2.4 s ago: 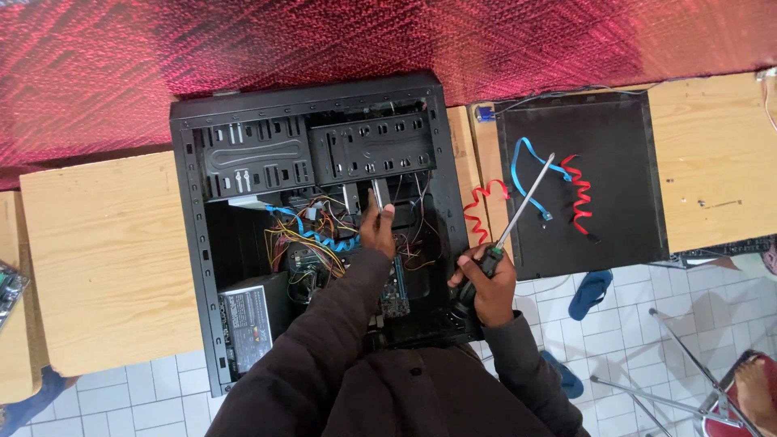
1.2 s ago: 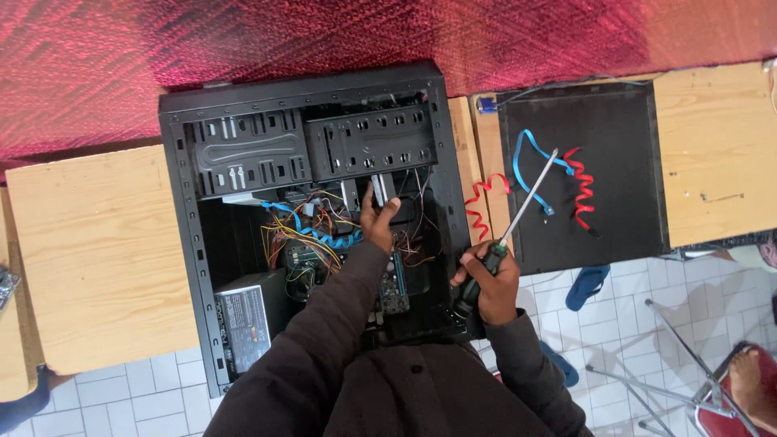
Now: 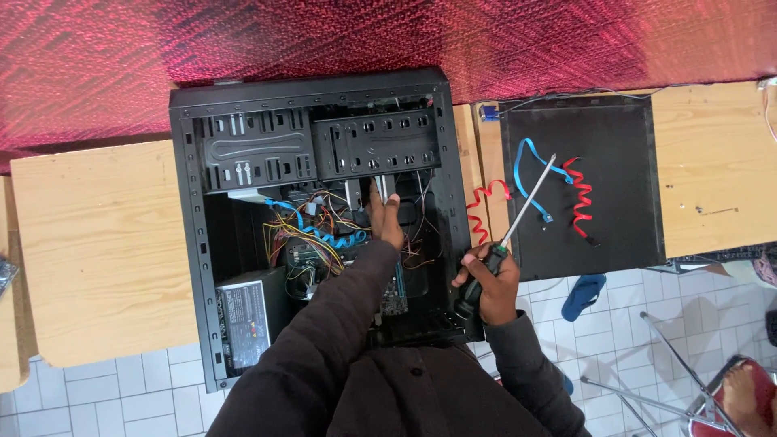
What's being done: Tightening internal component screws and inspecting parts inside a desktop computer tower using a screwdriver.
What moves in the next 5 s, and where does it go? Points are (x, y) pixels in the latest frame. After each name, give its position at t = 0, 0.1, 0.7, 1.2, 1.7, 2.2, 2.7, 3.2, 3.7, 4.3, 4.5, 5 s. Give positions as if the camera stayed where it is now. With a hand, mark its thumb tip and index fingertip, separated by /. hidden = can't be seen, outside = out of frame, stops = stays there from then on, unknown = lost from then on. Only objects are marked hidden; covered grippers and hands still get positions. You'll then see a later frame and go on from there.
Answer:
silver and black hard drive: (385, 186) (385, 185) (383, 186) (382, 185) (381, 186) (383, 187) (383, 187) (384, 190) (382, 202) (387, 206) (385, 206) (393, 209)
left hand: (392, 194)/(370, 180) (391, 193)/(368, 177) (390, 195)/(368, 181) (389, 193)/(367, 180) (390, 197)/(367, 182) (392, 199)/(367, 182) (390, 199)/(367, 182) (394, 208)/(368, 189) (389, 230)/(371, 206) (401, 233)/(372, 202) (395, 242)/(373, 210) (395, 253)/(380, 218)

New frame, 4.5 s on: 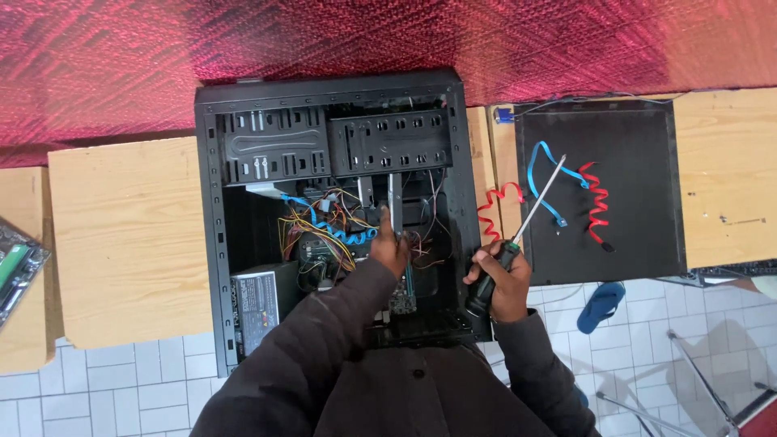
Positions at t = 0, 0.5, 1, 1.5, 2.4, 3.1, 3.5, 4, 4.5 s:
screwdriver with black and green handle: (517, 237) (516, 236) (517, 237) (446, 241) (441, 230) (429, 214) (430, 211) (437, 202) (448, 186)
silver and black hard drive: (396, 204) (404, 208) (405, 213) (416, 234) (410, 223) (399, 206) (402, 198) (405, 195) (412, 185)
left hand: (405, 241)/(384, 208) (405, 251)/(391, 215) (395, 255)/(389, 222) (422, 278)/(409, 238) (409, 237)/(409, 208) (406, 218)/(403, 194) (406, 203)/(409, 183) (407, 191)/(409, 182) (415, 192)/(402, 174)
right hand: (480, 252)/(490, 251) (480, 252)/(490, 251) (481, 252)/(491, 252) (397, 267)/(424, 274) (400, 246)/(414, 248) (392, 240)/(415, 239) (385, 223)/(406, 227) (394, 219)/(410, 217) (399, 196)/(416, 203)

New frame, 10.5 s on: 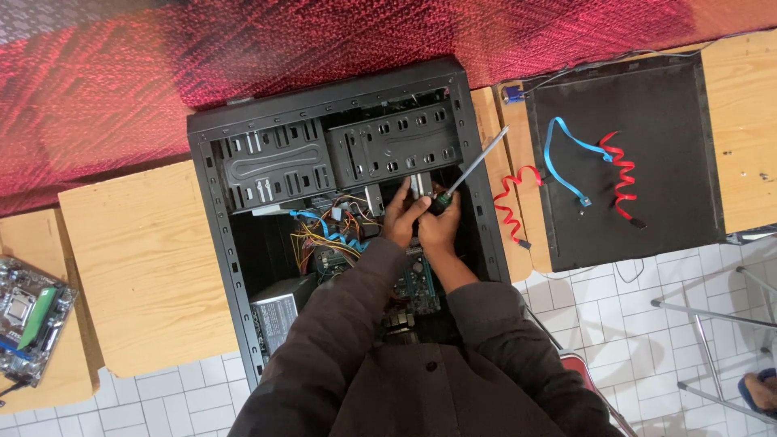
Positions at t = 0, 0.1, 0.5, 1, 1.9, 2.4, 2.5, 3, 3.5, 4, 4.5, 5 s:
left hand: (421, 194)/(405, 176) (421, 192)/(406, 175) (429, 185)/(415, 171) (431, 182)/(419, 170) (431, 178)/(422, 170) (432, 177)/(426, 171) (432, 176)/(426, 171) (427, 177)/(409, 174) (429, 193)/(409, 181) stops
right hand: (416, 197)/(429, 195) (418, 196)/(432, 194) (422, 184)/(436, 186) (424, 179)/(436, 184) (425, 180)/(435, 187) (423, 180)/(433, 186) (425, 178)/(435, 184) (423, 179)/(432, 184) (419, 196)/(426, 202) stops

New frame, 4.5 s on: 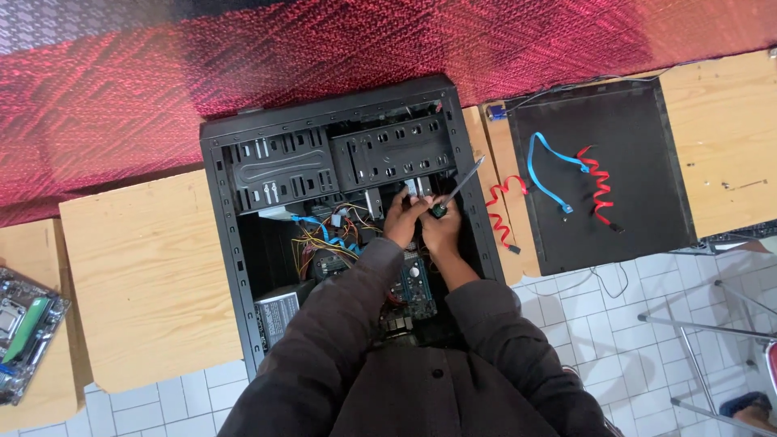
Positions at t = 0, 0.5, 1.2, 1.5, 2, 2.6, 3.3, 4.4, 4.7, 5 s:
right hand: (417, 199)/(429, 208) (417, 204)/(427, 208) (417, 200)/(426, 207) (416, 198)/(424, 206) (418, 201)/(426, 206) (424, 204)/(430, 209) (424, 207)/(431, 211) (421, 211)/(431, 211) stops

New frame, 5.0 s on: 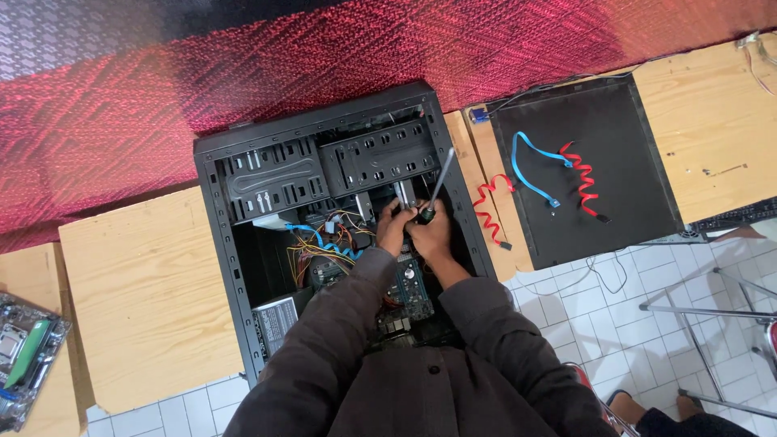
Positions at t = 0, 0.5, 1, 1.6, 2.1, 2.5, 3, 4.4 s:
screwdriver with black and green handle: (435, 193) (433, 195) (427, 196) (431, 194) (423, 208) (418, 205) (429, 229) (496, 257)
silver and black hard drive: (404, 193) (406, 192) (405, 192) (405, 193) (406, 194) (405, 192) (414, 209) (446, 235)
left hand: (413, 206)/(397, 197) (416, 204)/(398, 198) (414, 200)/(397, 193) (415, 201)/(397, 196) (416, 203)/(395, 196) (413, 203)/(397, 197) (425, 230)/(408, 218) (425, 260)/(429, 243)
right hand: (409, 217)/(420, 213) (408, 210)/(416, 210) (408, 206)/(418, 214) (405, 208)/(417, 212) (409, 213)/(422, 220) (409, 210)/(421, 215) (420, 239)/(430, 245) (450, 272)/(463, 277)

